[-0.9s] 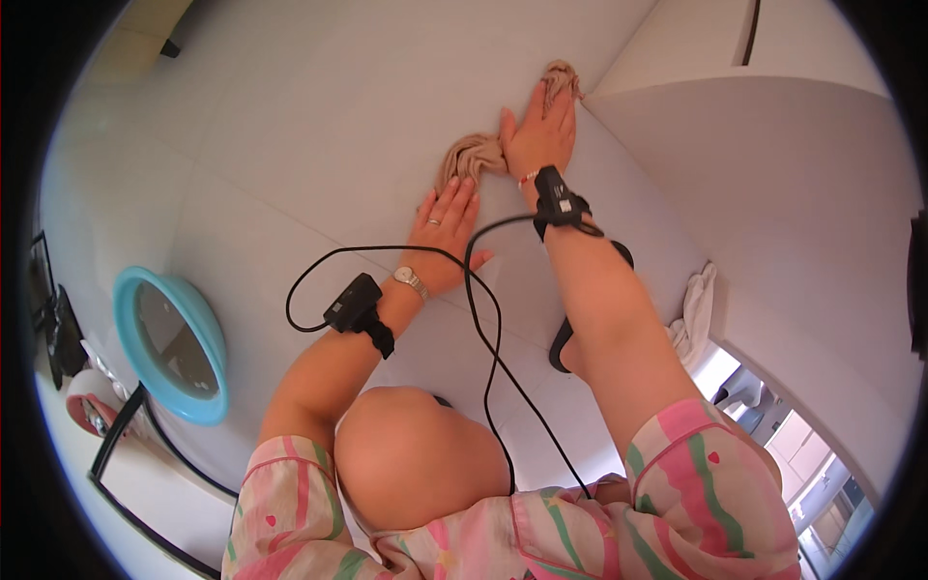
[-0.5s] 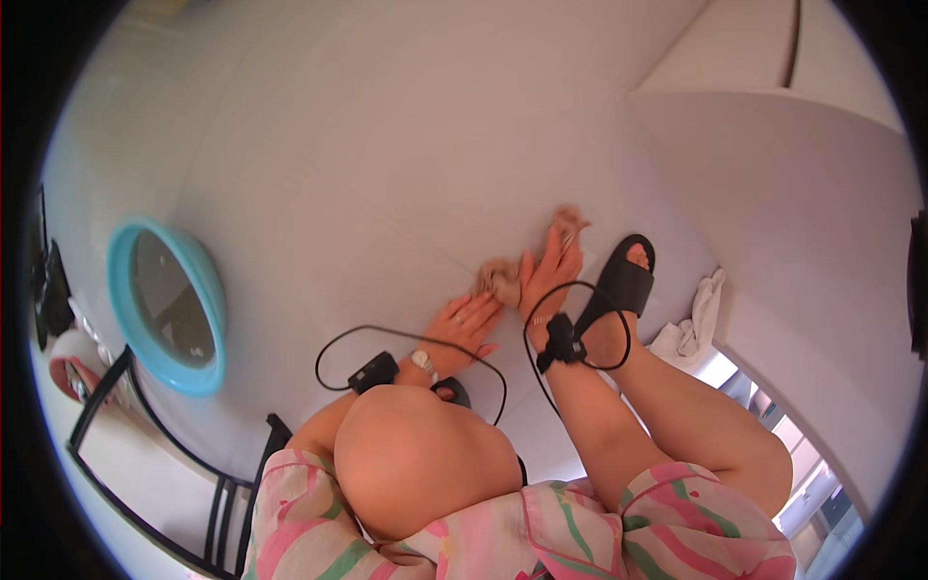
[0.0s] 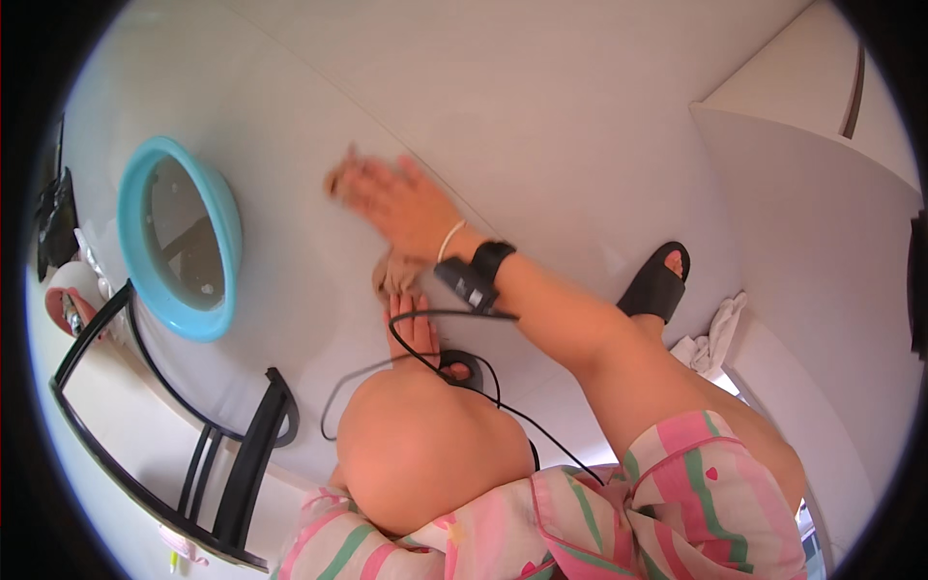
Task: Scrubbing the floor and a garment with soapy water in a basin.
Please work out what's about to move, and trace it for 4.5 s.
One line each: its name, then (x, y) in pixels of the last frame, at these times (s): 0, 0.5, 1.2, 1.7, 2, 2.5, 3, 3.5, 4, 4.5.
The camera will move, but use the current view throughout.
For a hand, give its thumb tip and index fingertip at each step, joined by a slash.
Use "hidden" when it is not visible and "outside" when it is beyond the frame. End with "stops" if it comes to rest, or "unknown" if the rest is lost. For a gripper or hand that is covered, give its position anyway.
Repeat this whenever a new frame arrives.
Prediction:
beige cleaning cloth: (394, 265) (529, 288) (263, 321) (396, 249) (439, 209) (715, 178) (704, 171) (729, 231) (644, 177) (623, 129)
left hand: (433, 324)/(425, 298) (495, 335)/(516, 317) (311, 351)/(281, 334) (380, 297)/(378, 266) (426, 244)/(426, 208) (698, 210)/(708, 179) (684, 183)/(705, 162) (716, 232)/(729, 229) (607, 181)/(629, 179) (593, 141)/(604, 129)
right hand: (383, 217)/(353, 189) (557, 260)/(599, 245) (242, 292)/(221, 274) (420, 216)/(450, 185) (455, 217)/(484, 175) (723, 187)/(725, 154) (708, 176)/(724, 164) (736, 242)/(733, 233) (664, 183)/(674, 171) (647, 139)/(654, 134)

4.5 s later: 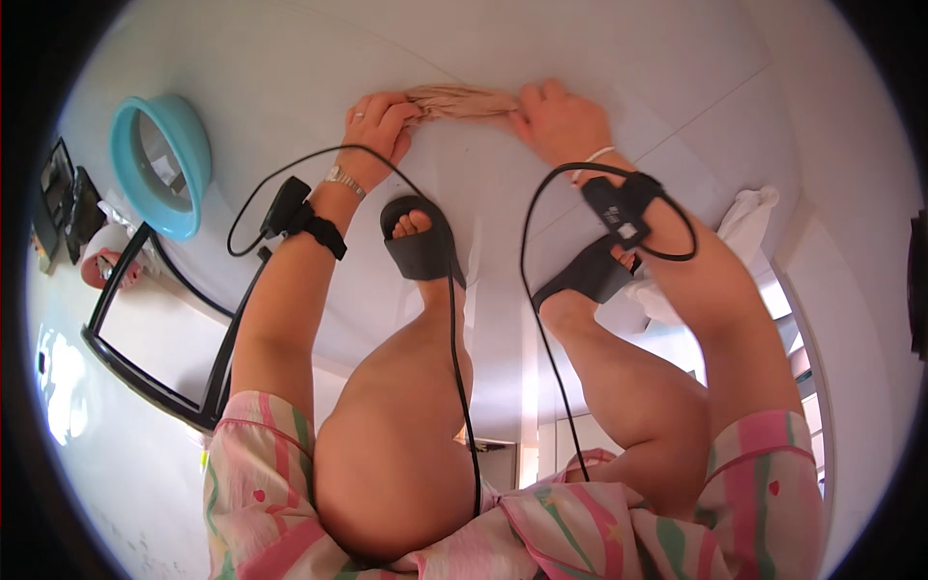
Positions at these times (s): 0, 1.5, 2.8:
beige cleaning cloth: (461, 101) (139, 345) (89, 266)
left hand: (401, 130)/(417, 111) (139, 339)/(141, 332) (93, 274)/(96, 271)
right hand: (518, 113)/(537, 103) (133, 358)/(140, 352) (87, 267)/(84, 263)

